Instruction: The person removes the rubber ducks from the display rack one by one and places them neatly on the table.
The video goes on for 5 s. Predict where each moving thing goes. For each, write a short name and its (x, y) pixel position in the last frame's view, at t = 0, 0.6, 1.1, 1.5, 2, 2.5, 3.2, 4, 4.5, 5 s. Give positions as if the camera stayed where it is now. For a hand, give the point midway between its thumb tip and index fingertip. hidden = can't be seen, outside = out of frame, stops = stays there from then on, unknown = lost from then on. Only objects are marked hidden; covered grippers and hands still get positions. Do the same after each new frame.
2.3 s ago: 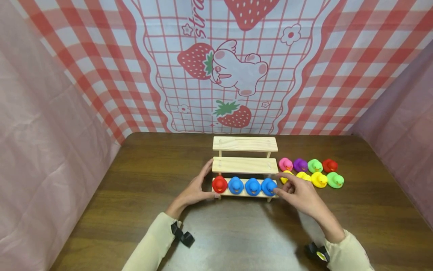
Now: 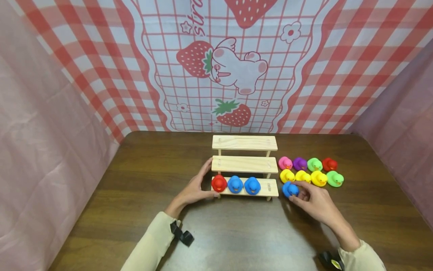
blue rubber duck: (252, 186) (252, 186) (252, 186) (252, 186) (252, 186) (252, 186) (252, 186) (252, 185) (257, 183) (276, 181)
right hand: (293, 189) (293, 192) (293, 192) (297, 187) (286, 182) (267, 181) (255, 187) (255, 187) (260, 185) (279, 183)

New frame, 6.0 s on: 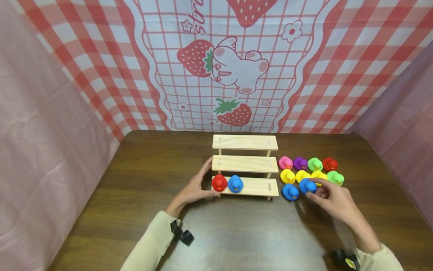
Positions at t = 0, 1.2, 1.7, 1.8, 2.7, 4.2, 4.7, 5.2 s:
right hand: (310, 187) (310, 194) (311, 194) (311, 193) (296, 177) (241, 183) stops

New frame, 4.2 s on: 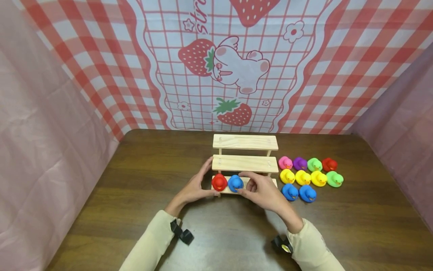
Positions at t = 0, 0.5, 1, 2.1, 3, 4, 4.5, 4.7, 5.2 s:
blue rubber duck: (235, 183) (235, 183) (235, 183) (259, 181) (304, 180) (327, 190) (327, 194) stops
right hand: (242, 183) (239, 186) (239, 185) (264, 184) (308, 182) (332, 190) (330, 195) stops

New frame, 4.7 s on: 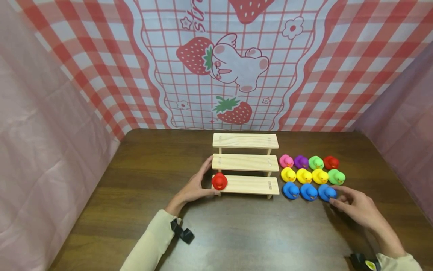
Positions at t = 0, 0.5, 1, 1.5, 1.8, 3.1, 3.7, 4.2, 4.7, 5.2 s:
red rubber duck: (219, 181) (219, 181) (219, 181) (219, 181) (219, 181) (219, 181) (219, 181) (220, 181) (221, 181) (228, 180)
right hand: (331, 193) (331, 193) (332, 187) (319, 179) (303, 174) (234, 178) (222, 181) (222, 182) (223, 182) (231, 183)

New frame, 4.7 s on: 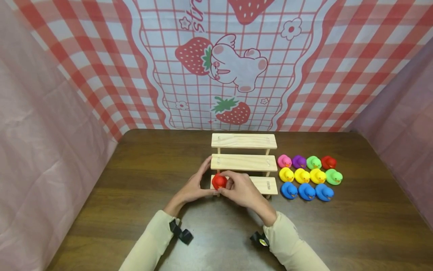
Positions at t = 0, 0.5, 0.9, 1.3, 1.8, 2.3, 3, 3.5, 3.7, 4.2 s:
red rubber duck: (219, 181) (227, 181) (245, 180) (263, 178) (293, 176) (319, 178) (344, 185) (346, 191) (344, 193) (342, 193)
right hand: (222, 182) (230, 183) (249, 182) (267, 181) (297, 178) (323, 179) (346, 185) (350, 193) (348, 194) (347, 194)

